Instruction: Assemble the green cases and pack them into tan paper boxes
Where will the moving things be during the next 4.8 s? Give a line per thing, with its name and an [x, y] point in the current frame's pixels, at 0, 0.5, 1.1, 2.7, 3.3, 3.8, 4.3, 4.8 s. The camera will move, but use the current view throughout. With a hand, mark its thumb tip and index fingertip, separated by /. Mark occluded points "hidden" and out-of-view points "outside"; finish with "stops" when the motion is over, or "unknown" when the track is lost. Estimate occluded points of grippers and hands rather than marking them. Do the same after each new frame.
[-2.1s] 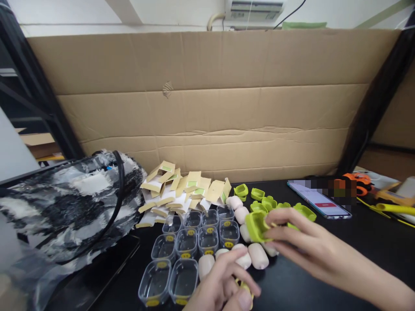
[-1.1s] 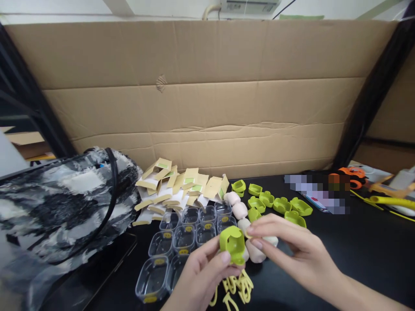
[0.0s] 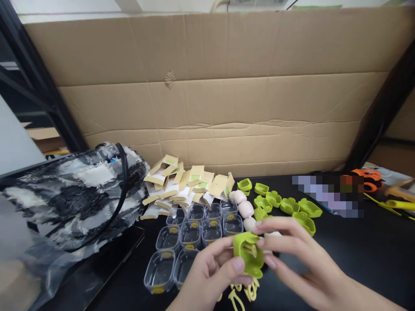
green silicone case: [248, 254] [250, 258] [253, 263] [286, 215] [286, 218] stops
green silicone case: [305, 223] [305, 223] [305, 223] [305, 223] [312, 224] [293, 197] [231, 247] [229, 239]
yellow loop strap: [252, 250] [251, 258] [253, 258] hidden hidden hidden hidden hidden
left hand: [250, 259]/[251, 240] [252, 262]/[252, 242] [255, 272]/[253, 242] unknown
right hand: [269, 256]/[257, 244] [250, 253]/[249, 245] [251, 254]/[254, 253] [289, 207]/[275, 208] [301, 222]/[300, 215] [296, 215]/[301, 221] [268, 261]/[263, 264] [254, 297]/[252, 294]

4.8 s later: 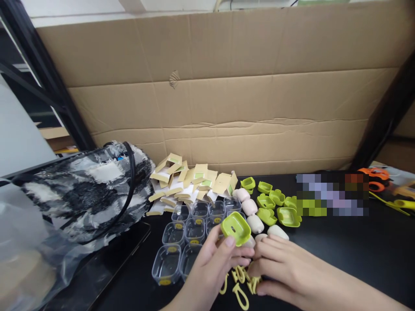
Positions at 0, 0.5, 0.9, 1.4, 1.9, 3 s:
green silicone case: [236, 229] [248, 242] [246, 241] [255, 258] [256, 262] [259, 259]
yellow loop strap: [254, 283] [265, 233] [262, 248] [260, 257] [258, 255] [258, 261]
left hand: [238, 235]/[238, 229] [252, 249]/[256, 236] [256, 255]/[256, 243] [267, 275]/[269, 260] [269, 277]/[269, 263] [268, 278]/[266, 249]
right hand: [258, 289]/[256, 287] [266, 243]/[261, 228] [269, 251]/[260, 248] [267, 258]/[257, 253] [266, 263]/[256, 263] [259, 258]/[252, 245]

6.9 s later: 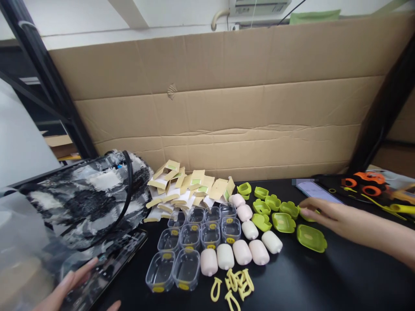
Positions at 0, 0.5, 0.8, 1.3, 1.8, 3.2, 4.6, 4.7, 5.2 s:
green silicone case: [309, 214] [311, 213] [305, 209] [241, 258] [224, 229] [248, 258] [250, 260] [250, 260] [251, 263]
yellow loop strap: hidden hidden hidden hidden [248, 282] [255, 260] [256, 261] [256, 261] [255, 266]
right hand: [304, 211]/[298, 212] [310, 215]/[305, 219] [306, 207]/[311, 216] [261, 275]/[253, 282] [256, 279]/[247, 276] [265, 259]/[255, 258] [256, 259]/[251, 249] [256, 260]/[251, 250] [258, 266]/[253, 254]

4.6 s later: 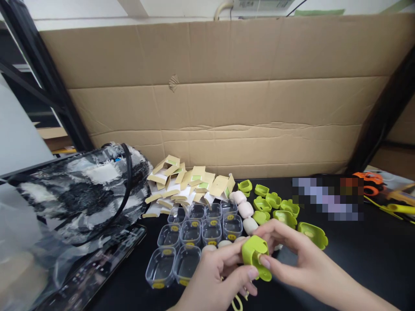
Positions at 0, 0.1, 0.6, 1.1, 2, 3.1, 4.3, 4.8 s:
green silicone case: [257, 257] [257, 257] [258, 260] [260, 265] [303, 194] [322, 221] stops
green silicone case: [290, 207] [290, 207] [290, 207] [290, 207] [290, 207] [291, 198] [235, 233] [247, 246]
left hand: [263, 268]/[266, 251] [263, 269]/[266, 251] [265, 272]/[272, 263] [263, 282]/[269, 254] [255, 273]/[246, 232] [250, 257]/[257, 248] [233, 229]/[239, 238] [252, 251]/[259, 238]
right hand: [260, 255]/[255, 246] [260, 256]/[255, 246] [261, 262]/[256, 250] [261, 261]/[261, 254] [307, 192]/[302, 189] [300, 193]/[301, 199] [266, 258]/[252, 251] [266, 253]/[264, 245]

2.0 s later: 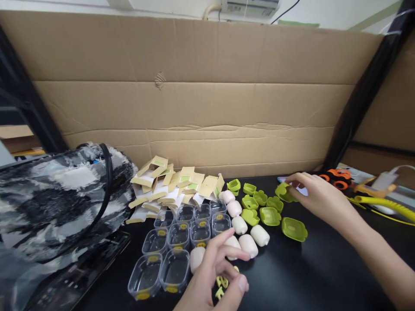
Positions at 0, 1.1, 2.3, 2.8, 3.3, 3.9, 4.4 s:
green silicone case: [285, 192] [302, 215] stops
green silicone case: [275, 204] [275, 195] [221, 234] [232, 247] [236, 255] [232, 251] [234, 252]
yellow loop strap: hidden hidden [251, 249] [254, 243] [243, 255] [236, 245] [240, 250]
left hand: [242, 273]/[233, 232] [237, 257]/[244, 247] [220, 230]/[227, 239] [239, 250]/[246, 237] [247, 260]/[249, 246] [239, 260]/[242, 235] [241, 258]/[244, 241]
right hand: [289, 189]/[285, 187] [283, 190]/[284, 196] [253, 256]/[239, 251] [252, 251]/[250, 243] [251, 258]/[242, 250] [254, 253]/[238, 244] [240, 249]/[237, 238]

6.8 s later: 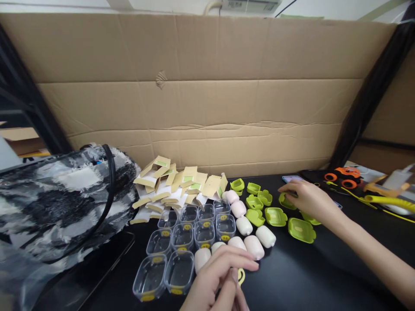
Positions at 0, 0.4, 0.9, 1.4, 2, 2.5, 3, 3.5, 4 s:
green silicone case: [255, 217] [255, 217] [253, 211] [254, 206] [213, 224] [226, 237] [238, 251] [244, 265] [243, 267]
yellow loop strap: hidden hidden hidden hidden hidden [240, 284] [272, 253] [251, 260] hidden
left hand: [244, 266]/[258, 272] [250, 280]/[262, 288] [250, 271]/[255, 271] unknown
right hand: [287, 192]/[278, 194] [285, 201]/[274, 199] [258, 218]/[260, 222] [261, 215]/[261, 218] [256, 262]/[252, 265] [241, 289]/[242, 288] [272, 256]/[271, 256] [264, 270]/[251, 269] [271, 285]/[244, 272]

